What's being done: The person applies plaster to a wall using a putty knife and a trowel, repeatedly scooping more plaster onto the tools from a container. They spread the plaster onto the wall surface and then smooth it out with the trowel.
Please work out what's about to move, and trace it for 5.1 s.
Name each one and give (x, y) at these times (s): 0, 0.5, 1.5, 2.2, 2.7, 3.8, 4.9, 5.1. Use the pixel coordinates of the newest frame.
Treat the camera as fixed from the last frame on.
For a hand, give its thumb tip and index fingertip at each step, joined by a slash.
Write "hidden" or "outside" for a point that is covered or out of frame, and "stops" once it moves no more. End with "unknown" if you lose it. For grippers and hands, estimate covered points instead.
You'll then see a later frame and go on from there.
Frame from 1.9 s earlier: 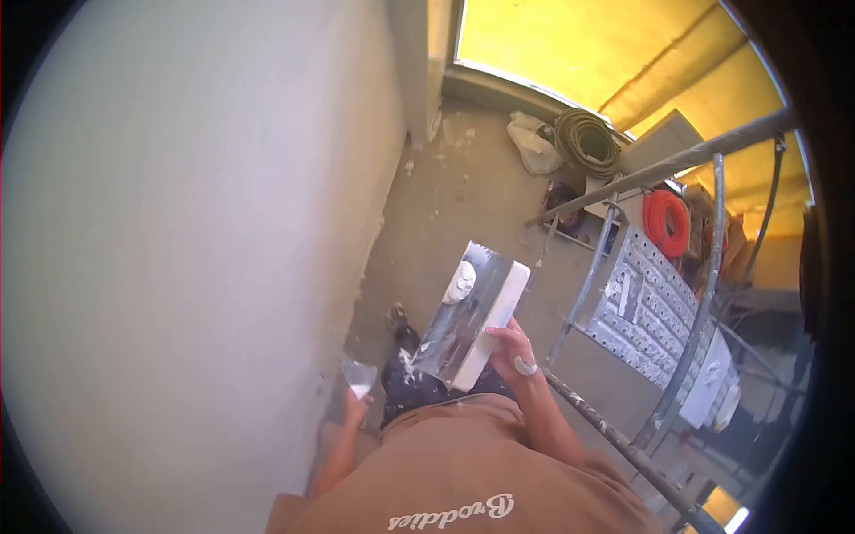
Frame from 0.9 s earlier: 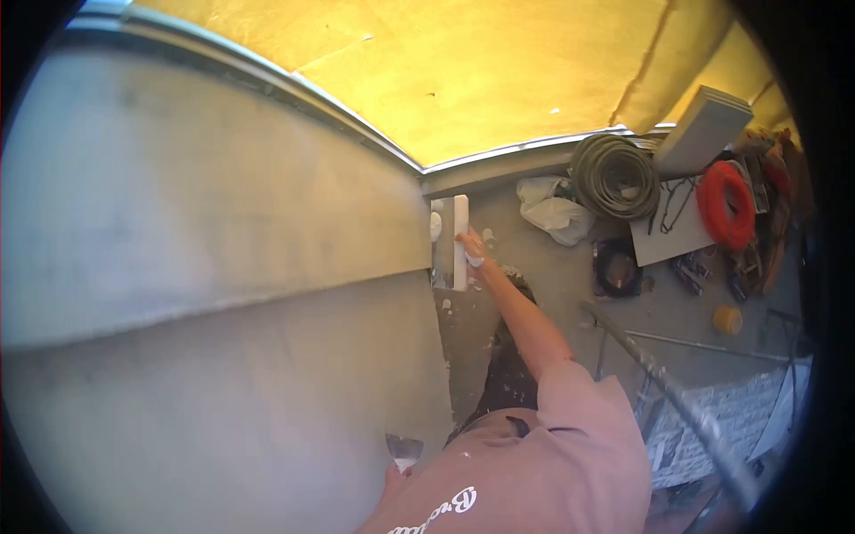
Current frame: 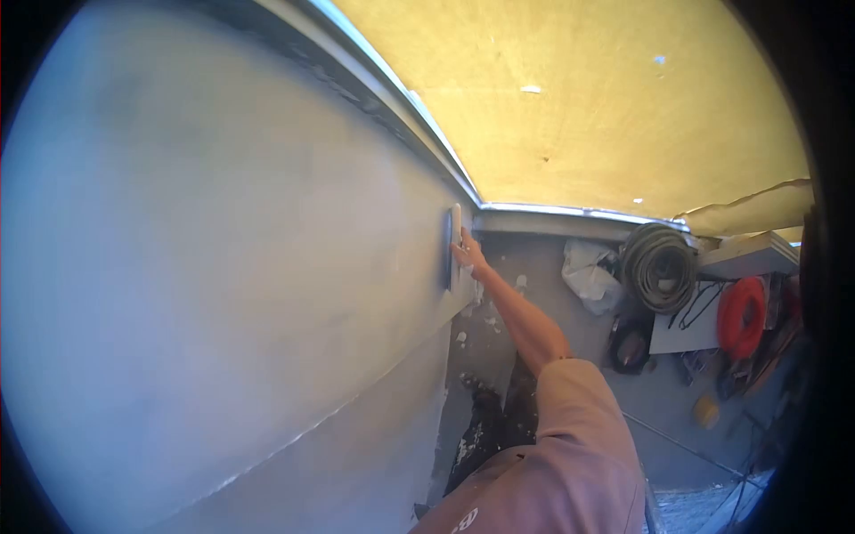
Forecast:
wide rectangular plastering trowel: (453, 248) (359, 257) outside (512, 510) (496, 244) (371, 182) outside (618, 469)
putty knife with flared blade: (401, 479) (402, 474) (423, 525) (470, 448) (410, 425) (421, 446) (394, 484) (429, 480)
left hand: (423, 471)/(418, 467) (415, 470)/(411, 463) outside/(425, 523) (448, 458)/(457, 465) (412, 443)/(409, 432) (430, 445)/(428, 438) (385, 509)/(415, 478) (411, 514)/(438, 474)
right hand: (450, 241)/(458, 225) (336, 230)/(356, 213) outside (578, 514)/(569, 467) (502, 230)/(497, 209) (347, 143)/(359, 135) outside (670, 426)/(655, 497)

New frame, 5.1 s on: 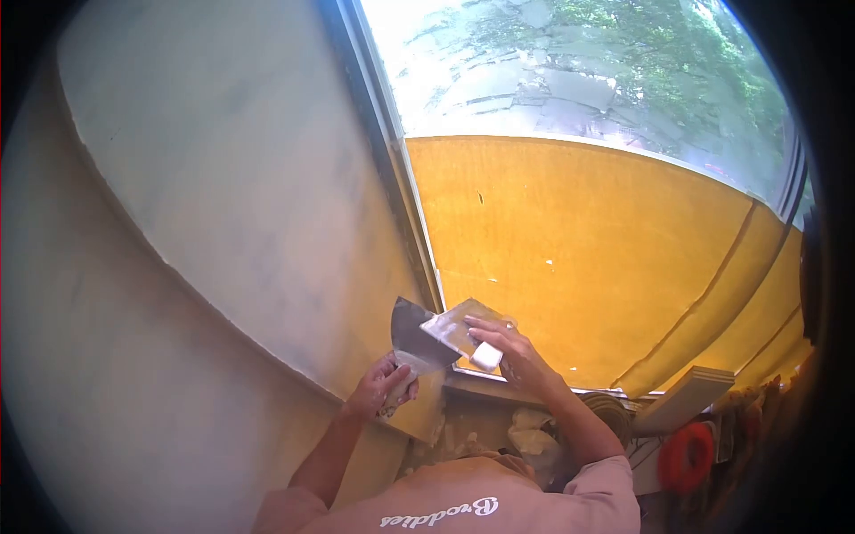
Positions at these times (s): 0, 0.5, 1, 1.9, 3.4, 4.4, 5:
wide rectangular plastering trowel: (468, 334) (456, 341) (413, 217) (381, 159) (351, 258) (421, 398) (391, 366)
putty knife with flared blade: (415, 348) (434, 299) (410, 410) (370, 457) (370, 445) (347, 478) (350, 483)
left hand: (405, 362)/(415, 360) (428, 321)/(427, 301) (410, 428)/(408, 423) (368, 471)/(369, 466) (368, 461)/(369, 456) (343, 494)/(345, 489) (349, 497)/(352, 492)
right hand: (493, 345)/(475, 329) (486, 328)/(473, 316) (418, 240)/(421, 217) (387, 183)/(391, 149) (372, 282)/(360, 243) (418, 395)/(420, 378) (386, 346)/(388, 334)

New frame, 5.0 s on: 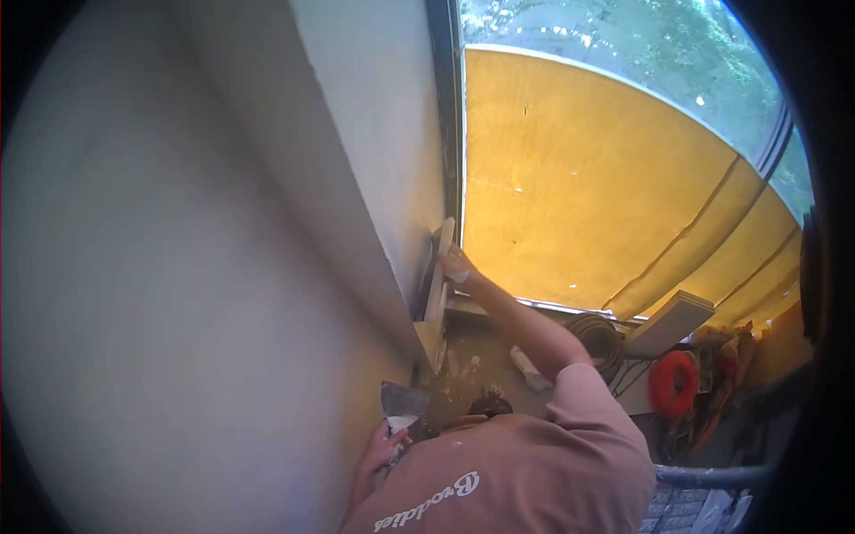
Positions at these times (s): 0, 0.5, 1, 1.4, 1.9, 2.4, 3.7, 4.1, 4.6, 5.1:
wide rectangular plastering trowel: (437, 271) outside (564, 190) (569, 261) (537, 306) (511, 304) (447, 243) (448, 193) (463, 280) (446, 270)
putty knife with flared blade: (402, 411) (408, 403) (466, 312) (508, 271) (508, 250) (444, 370) (419, 381) (422, 370) (399, 389) (403, 427)
left hand: (405, 427)/(404, 421) (408, 420)/(409, 413) (449, 331)/(459, 331) (493, 284)/(501, 289) (502, 278)/(503, 258) (438, 381)/(438, 372) (422, 393)/(416, 390) (422, 386)/(416, 381) (402, 403)/(396, 398) (413, 424)/(407, 422)
right hand: (432, 249)/(430, 239) outside (595, 192)/(580, 164) (577, 264)/(567, 244) (562, 285)/(547, 274) (532, 292)/(526, 282) (446, 236)/(454, 223) (450, 182)/(460, 172) (461, 269)/(464, 259) (445, 261)/(445, 250)

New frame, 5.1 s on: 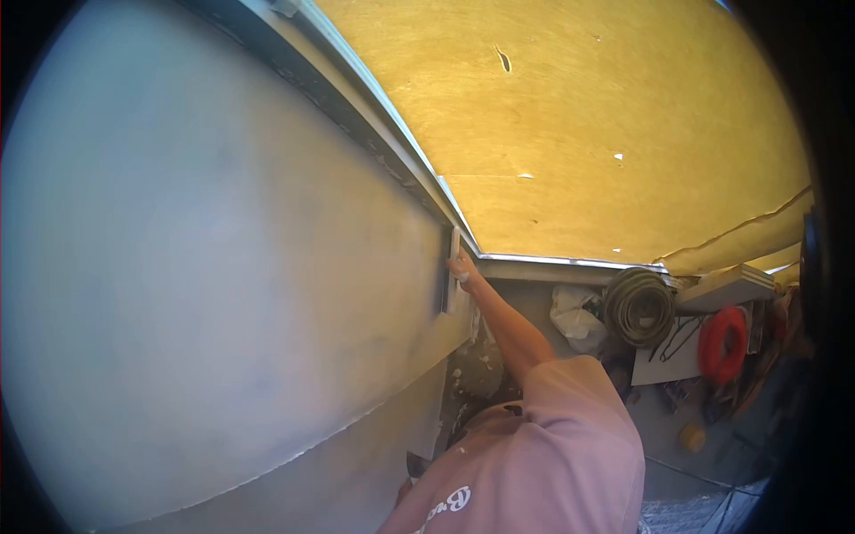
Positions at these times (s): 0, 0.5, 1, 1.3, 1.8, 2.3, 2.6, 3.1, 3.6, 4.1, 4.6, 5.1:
wide rectangular plastering trowel: (452, 270) (449, 271) (424, 261) (389, 245) (474, 250) (425, 232) (433, 294) (396, 231) (394, 206) (411, 431) (476, 288) (400, 298)
putty knife with flared blade: (417, 466) (410, 467) (406, 460) (402, 456) (403, 429) (408, 455) (410, 449) (406, 436) (405, 422) (416, 429) (423, 453) (406, 482)
left hand: (426, 464)/(422, 458) (425, 464)/(422, 459) (418, 464)/(415, 458) (414, 457)/(411, 451) (409, 444)/(407, 439) (413, 469)/(410, 460) (414, 466)/(411, 457) (408, 449)/(405, 441) (410, 440)/(407, 430) (416, 444)/(415, 433) (424, 468)/(421, 458) (411, 493)/(410, 487)
right hand: (448, 260)/(447, 241) (444, 262)/(444, 238) (415, 243)/(416, 217) (372, 215)/(377, 205) (479, 258)/(478, 220) (432, 241)/(428, 214) (444, 295)/(434, 263) (415, 259)/(404, 224) (408, 226)/(391, 179) (426, 430)/(401, 414) (477, 294)/(475, 272) (417, 316)/(406, 285)

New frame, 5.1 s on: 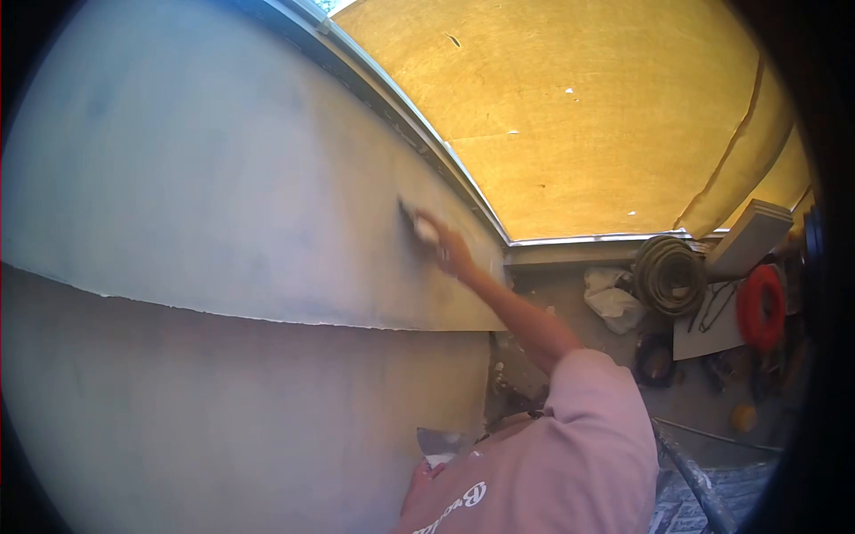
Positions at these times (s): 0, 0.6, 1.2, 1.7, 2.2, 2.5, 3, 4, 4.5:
wide rectangular plastering trowel: (419, 227) (491, 364) (540, 321) (474, 196) (435, 194) (445, 185) (452, 311) (456, 285) (504, 250)
putty knife with flared blade: (438, 449) (454, 361) (520, 292) (442, 405) (427, 432) (419, 425) (433, 420) (440, 374) (461, 352)
left hand: (443, 460)/(442, 455) (458, 378)/(463, 375) (489, 307)/(507, 278) (442, 421)/(441, 410) (428, 444)/(427, 437) (427, 439)/(426, 432) (434, 431)/(433, 423) (446, 395)/(443, 383) (468, 376)/(464, 364)
right hand: (435, 244)/(423, 215) (508, 384)/(479, 367) (575, 299)/(559, 279) (479, 203)/(476, 189) (451, 214)/(439, 185) (460, 203)/(449, 179) (463, 314)/(454, 291) (466, 298)/(463, 272) (508, 256)/(501, 238)

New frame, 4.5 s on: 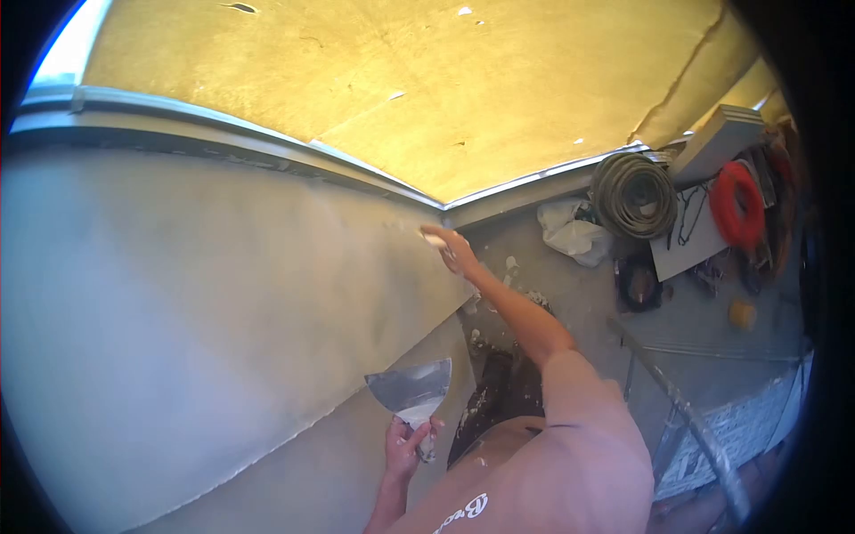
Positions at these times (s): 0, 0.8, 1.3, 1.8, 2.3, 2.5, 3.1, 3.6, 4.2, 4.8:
wide rectangular plastering trowel: (433, 240) (427, 315) (499, 392) (486, 505) (508, 459) (533, 426) (512, 460) (503, 408) (528, 323) (496, 355)
putty knife with flared blade: (414, 396) (432, 414) (443, 408) (445, 429) (431, 490) (400, 460) (406, 430) (459, 425) (445, 399) (430, 340)
left hand: (429, 424)/(422, 407) (440, 427)/(439, 419) (442, 420)/(448, 412) (443, 441)/(451, 433) (427, 503)/(433, 489) (413, 479)/(409, 468) (415, 448)/(415, 436) (451, 442)/(454, 433) (462, 426)/(463, 405) (439, 365)/(434, 350)
right hand: (440, 245)/(425, 228) (438, 322)/(421, 301) (510, 413)/(510, 400) (495, 510)/(475, 500) (516, 461)/(496, 458) (532, 444)/(532, 415) (541, 472)/(538, 435) (529, 425)/(518, 396) (559, 334)/(538, 316) (523, 366)/(507, 319)

